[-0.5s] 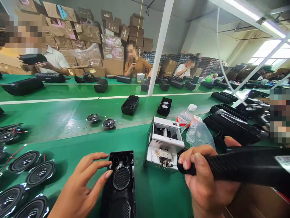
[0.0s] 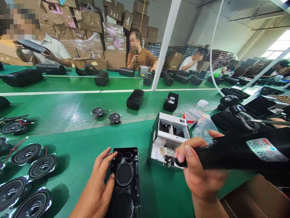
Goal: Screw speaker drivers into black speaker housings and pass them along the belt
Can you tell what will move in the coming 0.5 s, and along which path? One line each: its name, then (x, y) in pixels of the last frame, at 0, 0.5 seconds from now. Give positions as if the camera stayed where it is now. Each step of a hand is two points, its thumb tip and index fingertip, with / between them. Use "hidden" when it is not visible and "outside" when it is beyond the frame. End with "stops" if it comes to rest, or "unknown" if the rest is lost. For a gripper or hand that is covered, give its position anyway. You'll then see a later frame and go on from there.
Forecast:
black electric screwdriver: (236, 154) (230, 161)
right hand: (186, 144)/(207, 133) (187, 151)/(206, 139)

